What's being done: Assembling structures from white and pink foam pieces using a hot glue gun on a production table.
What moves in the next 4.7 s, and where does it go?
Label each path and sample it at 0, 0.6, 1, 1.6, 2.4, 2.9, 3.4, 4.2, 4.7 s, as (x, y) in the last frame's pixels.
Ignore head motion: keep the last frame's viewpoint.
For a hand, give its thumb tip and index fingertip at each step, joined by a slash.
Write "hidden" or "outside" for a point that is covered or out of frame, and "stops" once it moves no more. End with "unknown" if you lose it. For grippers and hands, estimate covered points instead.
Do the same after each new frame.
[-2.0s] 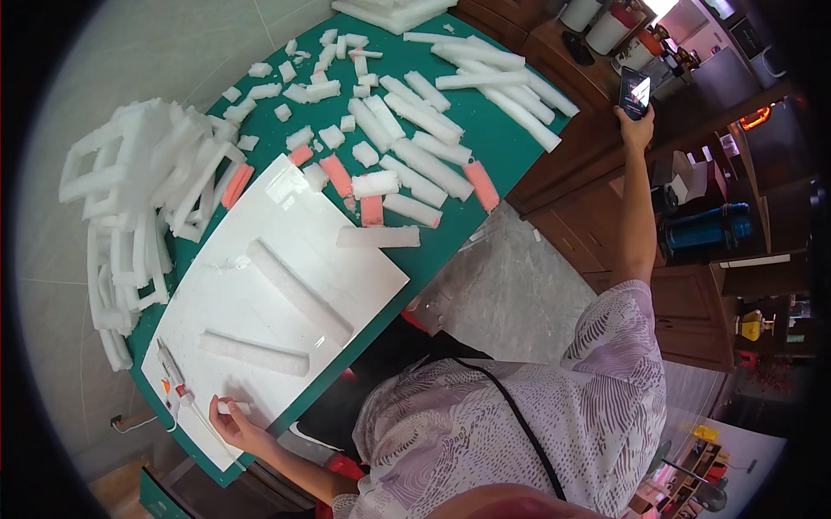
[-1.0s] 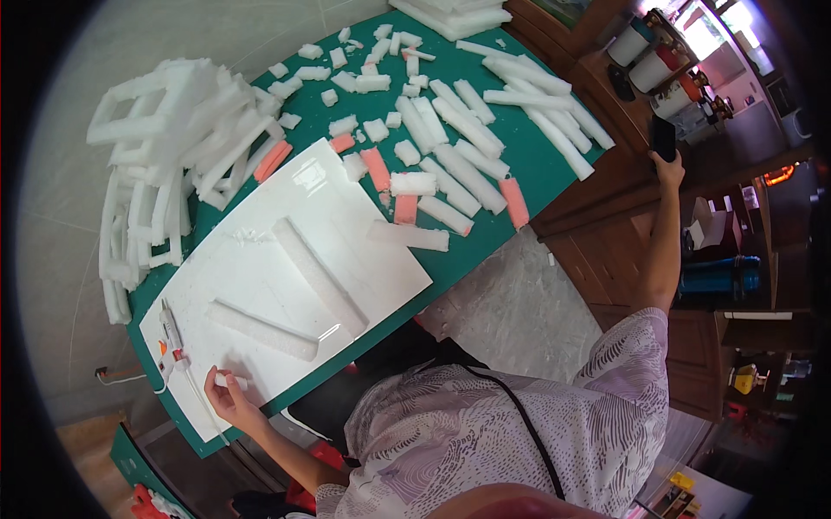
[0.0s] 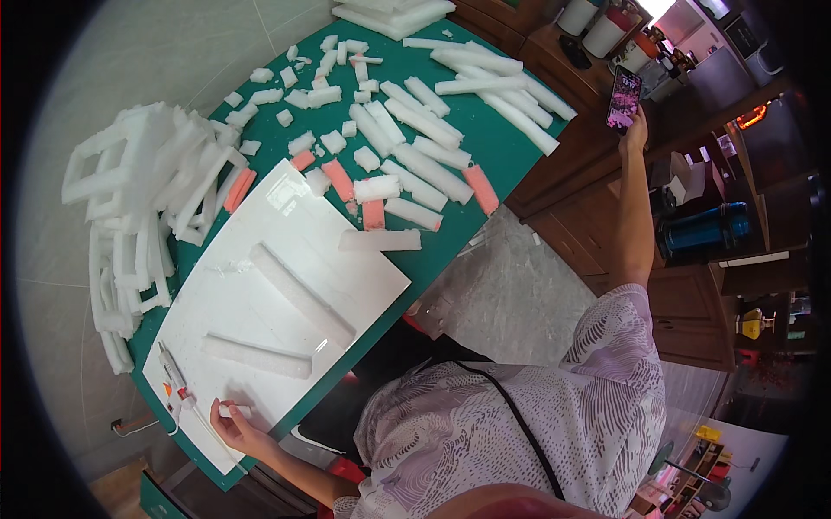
black smartphone: (625, 100) (623, 101) (625, 98) (630, 98) (633, 114) (634, 102) (652, 92) (623, 105) (626, 96)
right hand: (629, 110)/(632, 97) (631, 113)/(632, 99) (635, 111)/(636, 98) (638, 112)/(641, 99) (619, 108)/(635, 110) (619, 110)/(635, 119) (630, 108)/(643, 116) (620, 119)/(633, 112) (626, 113)/(632, 101)

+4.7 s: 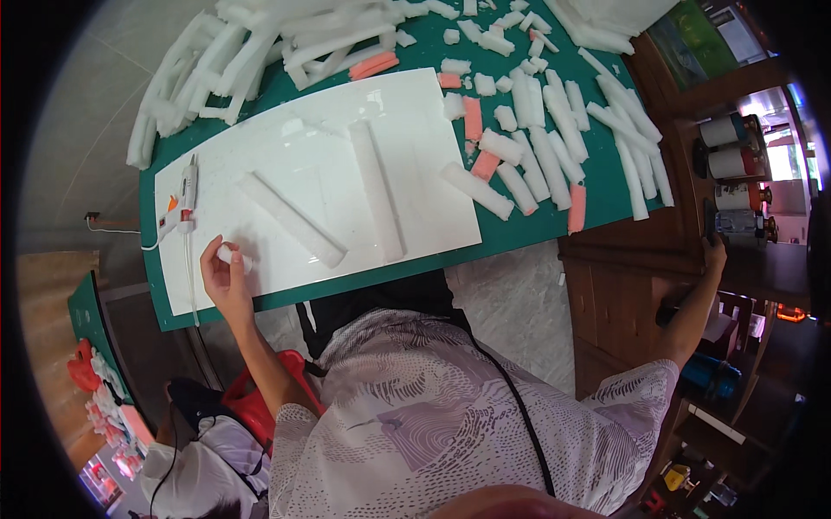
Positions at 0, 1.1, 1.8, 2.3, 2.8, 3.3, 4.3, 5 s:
small white foam block: (234, 257) (236, 230) (260, 235) (264, 244) (296, 239) (343, 208) (262, 202) (267, 206)
short white foam strip: (501, 147) (505, 147) (398, 195) (466, 187) (415, 198) (368, 213) (287, 220) (290, 225)
medium white foam strip: (531, 165) hidden (403, 233) (430, 199) (430, 199) (427, 202) (421, 209) (431, 192)
left hand: (234, 250)/(217, 234) (231, 237)/(224, 208) (258, 243)/(254, 215) (261, 251)/(260, 225) (293, 257)/(286, 211) (342, 233)/(336, 184) (265, 210)/(255, 178) (269, 215)/(260, 183)
right hand: (701, 233)/(711, 227) (499, 151)/(507, 118) (397, 198)/(406, 160) (474, 182)/(484, 153) (412, 201)/(422, 154) (360, 240)/(374, 190) (355, 248)/(352, 203) (406, 243)/(394, 222)

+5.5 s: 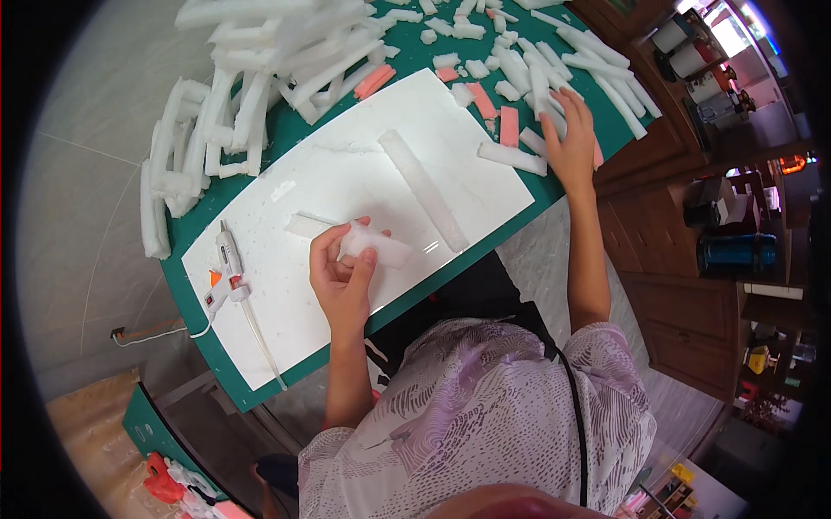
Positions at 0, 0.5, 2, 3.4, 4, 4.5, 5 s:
small white foam block: (358, 241) (415, 228) (430, 230) (440, 248) (437, 252) (404, 247) (361, 215)
short white foam strip: (387, 252) (444, 233) (445, 229) (457, 236) (454, 243) (488, 191) (504, 158)
left hand: (369, 248)/(345, 222) (427, 246)/(404, 209) (431, 242)/(419, 220) (436, 269)/(427, 244) (442, 274)/(428, 247) (407, 269)/(386, 232) (358, 226)/(342, 190)
right hand: (545, 115)/(552, 95) (444, 255)/(439, 214) (449, 239)/(441, 211) (454, 236)/(443, 214) (456, 237)/(443, 220) (488, 195)/(474, 168) (503, 142)/(490, 126)

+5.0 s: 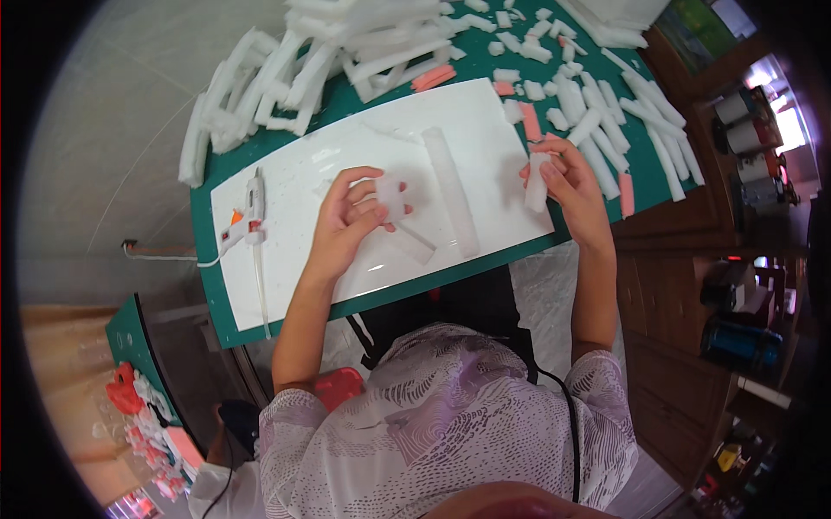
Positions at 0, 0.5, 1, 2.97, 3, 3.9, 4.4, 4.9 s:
small white foam block: (390, 197) (351, 166) (326, 164) (338, 172) (342, 167) (378, 176) (385, 175) (401, 216)
short white foam strip: (536, 182) (556, 162) (566, 129) (541, 120) stops
small white foam piece: hidden hidden hidden (508, 20) (516, 19) (392, 170) (400, 171) (413, 207)
left hand: (383, 206)/(379, 169) (354, 172)/(345, 147) (324, 167)/(309, 144) (332, 182)/(319, 155) (331, 181)/(320, 154) (379, 193)/(364, 154) (386, 193)/(378, 152) (407, 232)/(392, 194)
right hand: (541, 167)/(534, 149) (553, 148)/(555, 143) (551, 107)/(556, 97) (498, 28)/(493, 13) (503, 27)/(499, 14) (408, 193)/(399, 164) (407, 202)/(406, 169) (413, 235)/(409, 186)

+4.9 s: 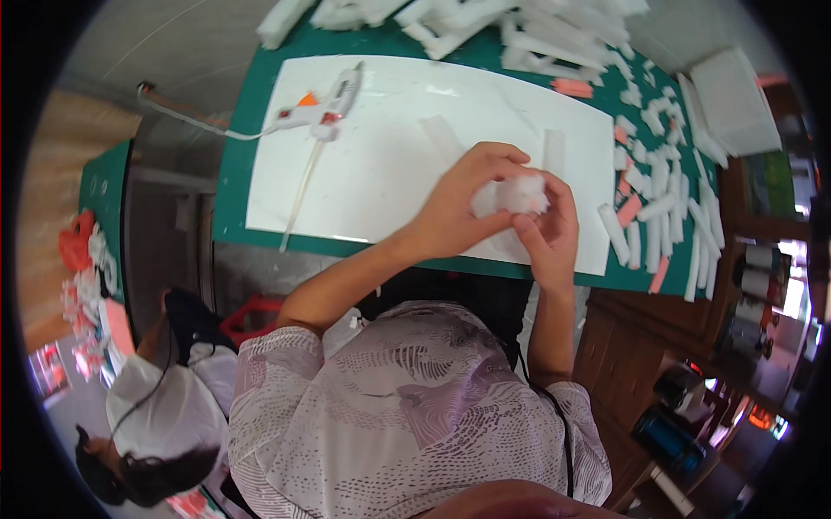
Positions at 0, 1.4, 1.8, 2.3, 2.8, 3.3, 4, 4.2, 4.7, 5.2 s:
small white foam block: (514, 195) (556, 215) (530, 174) (514, 169) (510, 171) (511, 173) (510, 177) (509, 176) (518, 172) (523, 164)
small white foam piece: (531, 193) (567, 216) (542, 176) (525, 169) (520, 169) (521, 171) (520, 176) (519, 175) (529, 169) (532, 161)
white hot glue gun: (334, 106) (308, 57) (408, 75) (426, 171) (431, 184) (432, 189) (432, 194) (435, 191) (437, 183) (442, 177)
left hand: (513, 212)/(525, 172) (302, 95)/(312, 71) (390, 117)/(411, 100) (412, 169)/(428, 142) (411, 187)/(429, 151) (406, 175)/(424, 152) (402, 174)/(422, 154) (405, 173)/(424, 152) (394, 166)/(427, 150) (389, 169)/(429, 148)
right hand: (513, 217)/(531, 171) (548, 230)/(559, 197) (528, 189)/(535, 159) (512, 189)/(522, 153) (508, 184)/(512, 152) (512, 188)/(512, 159) (511, 189)/(509, 165) (509, 187)/(508, 165) (510, 181)/(525, 160) (512, 174)/(536, 152)

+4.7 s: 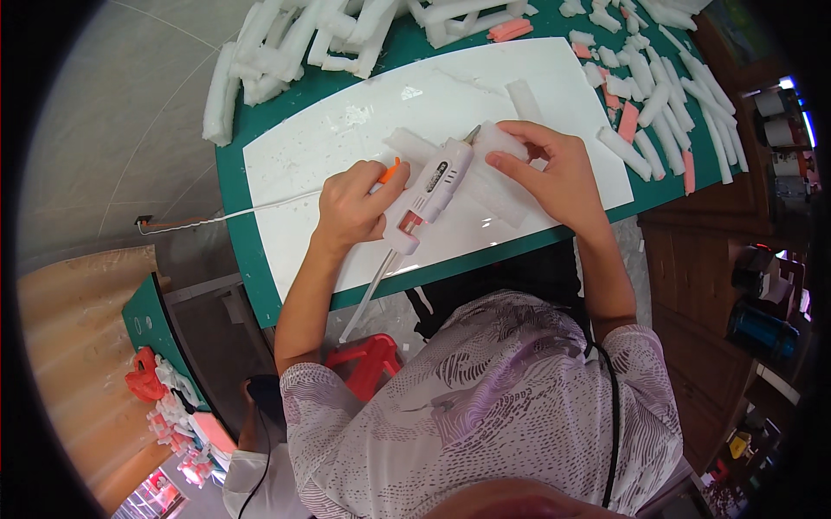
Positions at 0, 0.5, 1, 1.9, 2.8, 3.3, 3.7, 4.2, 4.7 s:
small white foam piece: (505, 138) (503, 129) (503, 123) (510, 127) (517, 142) (517, 152) (510, 147) (508, 146) (506, 140)
white hot glue gun: (431, 189) (433, 181) (436, 180) (436, 195) (415, 198) (436, 208) (437, 204) stops
left hand: (382, 195)/(401, 168) (380, 200)/(403, 165) (414, 203)/(407, 166) (417, 211)/(405, 173) (397, 199)/(394, 168) (401, 207)/(405, 178) (406, 204)/(408, 175) stops
right hand: (491, 160)/(498, 130) (491, 151)/(502, 118) (499, 147)/(502, 117) (496, 155)/(497, 113) (510, 165)/(495, 131) (515, 167)/(498, 125) (514, 164)/(492, 127) (512, 155)/(497, 122) (505, 155)/(502, 122)

